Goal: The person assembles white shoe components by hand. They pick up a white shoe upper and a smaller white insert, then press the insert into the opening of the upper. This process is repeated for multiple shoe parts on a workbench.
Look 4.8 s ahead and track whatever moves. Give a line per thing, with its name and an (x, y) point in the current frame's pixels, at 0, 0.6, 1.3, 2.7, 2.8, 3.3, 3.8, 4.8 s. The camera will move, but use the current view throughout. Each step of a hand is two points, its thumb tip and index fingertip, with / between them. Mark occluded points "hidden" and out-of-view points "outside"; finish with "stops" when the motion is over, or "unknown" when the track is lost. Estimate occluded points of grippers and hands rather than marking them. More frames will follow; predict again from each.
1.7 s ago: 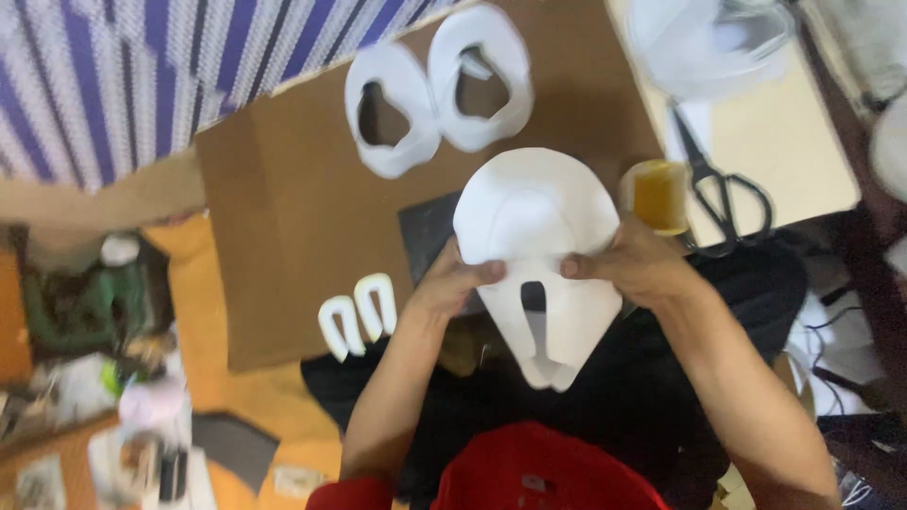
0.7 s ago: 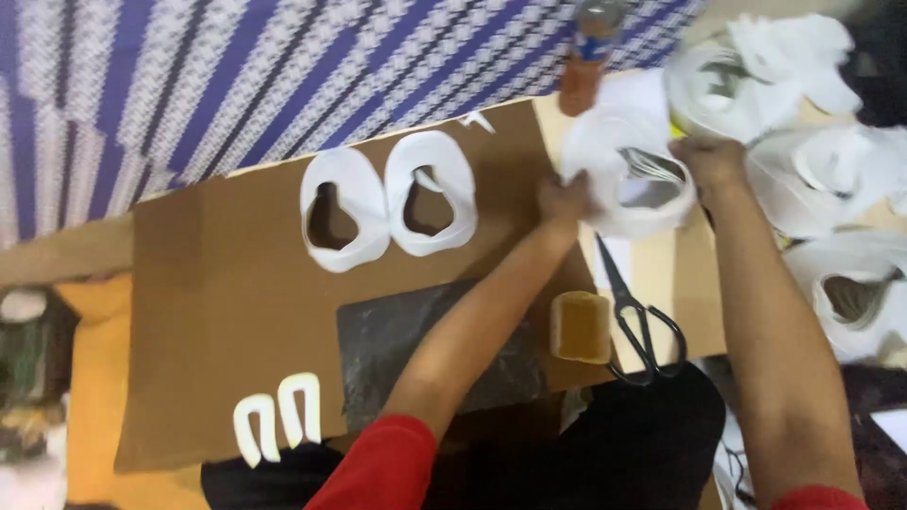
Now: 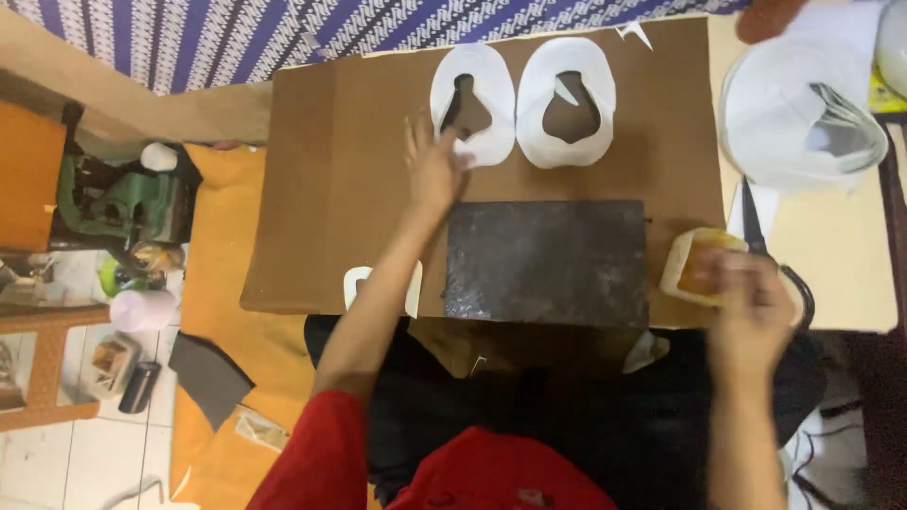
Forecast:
white shoe upper: (472, 105) (524, 234) (529, 248) (536, 242) (534, 233) (551, 257) (580, 281) (588, 295)
small white U-shaped insert: (357, 285) (357, 285) (355, 279) (640, 401) (642, 392) (618, 392) (575, 407) (574, 420)
left hand: (467, 153)/(458, 136) (532, 318)/(521, 284) (364, 286)/(351, 281) (556, 207)/(507, 191) (564, 203)/(514, 185) (587, 237)/(569, 250) (600, 311)/(557, 346) (596, 338)/(565, 363)
right hand: (741, 258)/(721, 261) (554, 255)/(606, 234) (563, 284)/(580, 264) (646, 375)/(651, 370) (644, 368)/(651, 352) (618, 373)/(628, 370) (578, 382)/(576, 377) (581, 395)/(578, 399)

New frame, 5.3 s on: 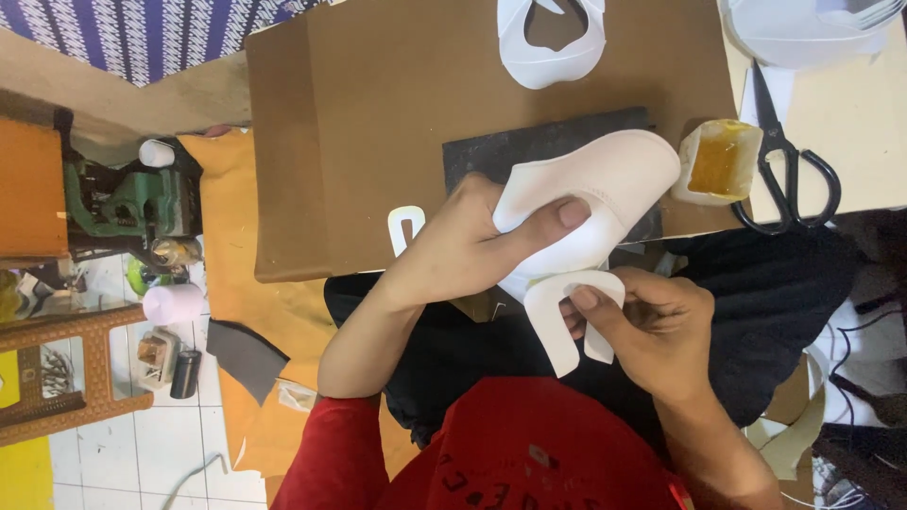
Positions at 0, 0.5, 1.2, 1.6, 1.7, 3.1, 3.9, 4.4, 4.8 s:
white shoe upper: (581, 207) (565, 211) (551, 259) (581, 230) (571, 234) (542, 245) (543, 262) (539, 270) (535, 270)
small white U-shaped insert: (570, 312) (572, 316) (594, 298) (604, 297) (611, 298) (588, 307) (591, 296) (582, 295) hidden
left hand: (573, 210)/(555, 253) (557, 290)/(551, 218) (533, 301)/(546, 276) (558, 302)/(513, 282) (551, 301)/(520, 288) (538, 302)/(472, 290) (516, 325)/(512, 301) (507, 331)/(503, 308) (509, 327)/(509, 294)
right hand: (576, 293)/(575, 297) (566, 288)/(569, 288) (573, 313)/(581, 293) (578, 304)/(584, 287) (583, 308)/(588, 286) (557, 308)/(569, 295) (578, 306)/(602, 307) (560, 309)/(582, 280) (594, 280)/(585, 276)

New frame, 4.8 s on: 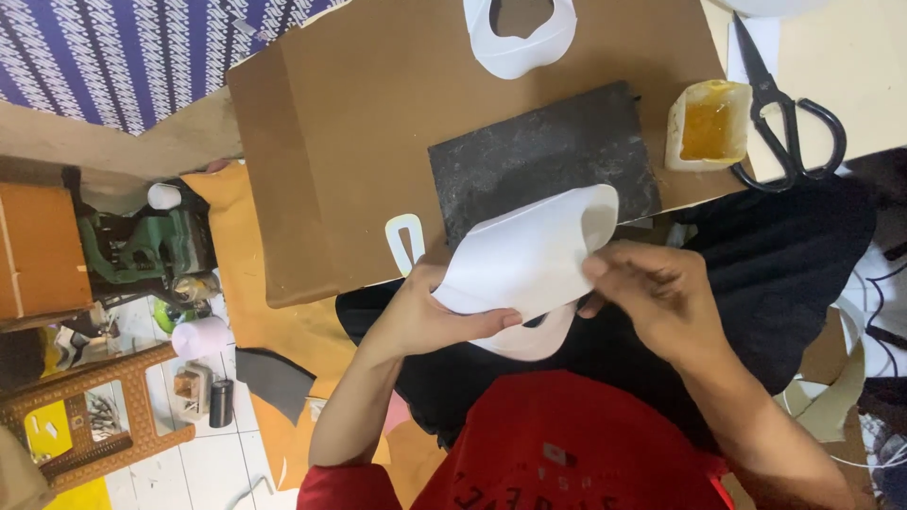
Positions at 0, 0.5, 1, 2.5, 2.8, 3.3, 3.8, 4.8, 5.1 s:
white shoe upper: (526, 266) (544, 207) (553, 199) (504, 188) (499, 204) (501, 213) (508, 215) (521, 226) (522, 214)
small white U-shaped insert: hidden hidden hidden (561, 201) (560, 222) (547, 240) (572, 276) (564, 273) (568, 268)
left hand: (507, 327)/(504, 293) (572, 232)/(511, 181) (577, 205)/(554, 204) (502, 211)/(489, 168) (506, 224)/(504, 179) (506, 240)/(507, 187) (524, 234)/(510, 196) (536, 233)/(521, 226) (530, 226)/(518, 223)
right hand: (585, 269)/(576, 266) (549, 183)/(564, 161) (545, 182)/(571, 148) (569, 214)/(568, 186) (572, 223)/(552, 199) (563, 252)/(545, 226) (558, 269)/(568, 223) (551, 236)/(557, 227) (554, 244)/(556, 230)

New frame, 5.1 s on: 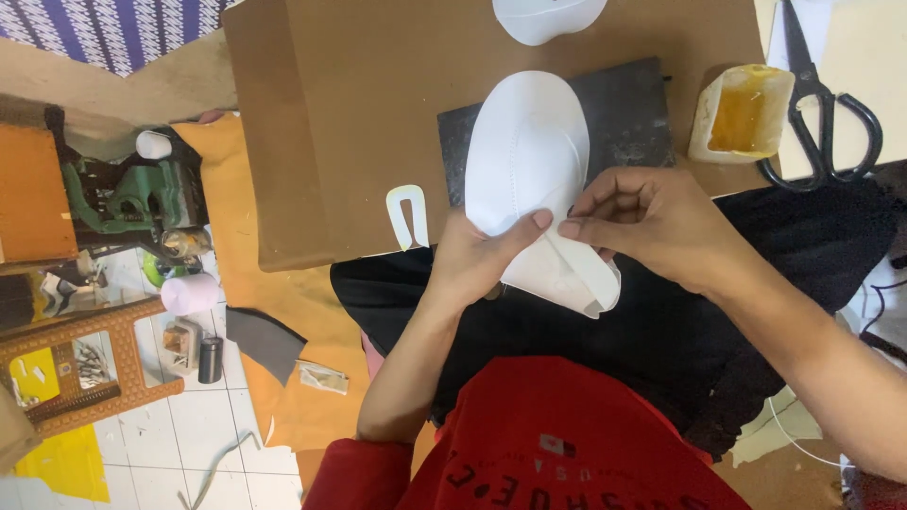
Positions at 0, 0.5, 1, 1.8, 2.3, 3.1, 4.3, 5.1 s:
white shoe upper: (539, 198) (530, 198) (506, 189) (470, 180) (484, 194) (508, 250) (526, 183) (548, 214)
small white U-shaped insert: (582, 261) (580, 258) (561, 225) hidden hidden hidden hidden hidden
left hand: (547, 212)/(532, 207) (554, 232)/(520, 181) (529, 193)/(498, 162) (489, 182)/(453, 152) (506, 201)/(474, 155) (473, 230)/(495, 214) (533, 224)/(477, 167) (518, 214)/(515, 226)
right hand: (570, 233)/(573, 218) (567, 228)/(572, 212) (568, 236)/(572, 218) (553, 236)/(555, 228) (543, 214)/(540, 231) (537, 270)/(552, 245) (537, 216)/(551, 180) (524, 263)/(547, 228)

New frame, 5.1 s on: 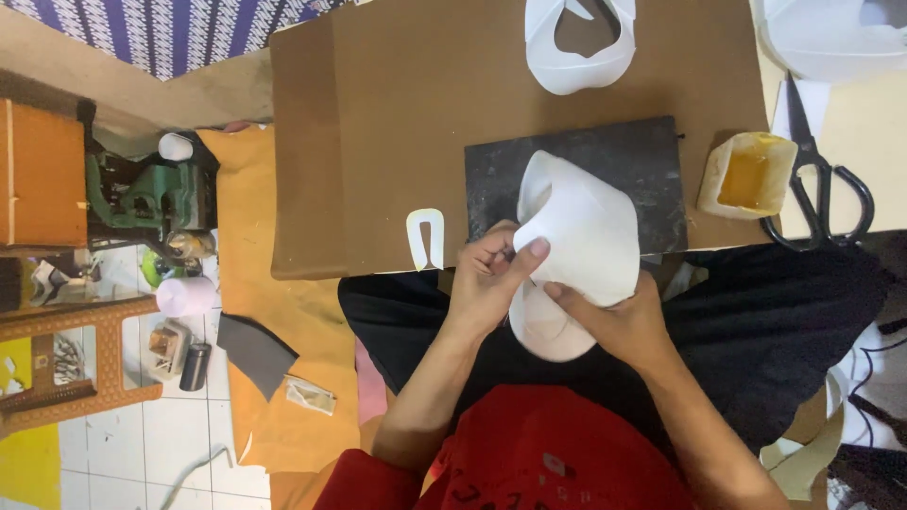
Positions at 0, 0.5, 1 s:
white shoe upper: (574, 248) (571, 235) (580, 275)
left hand: (549, 245)/(543, 256) (526, 235)/(532, 239) (530, 315)/(538, 262)
right hand: (546, 292)/(568, 261) (537, 303)/(562, 267) (631, 272)/(592, 238)

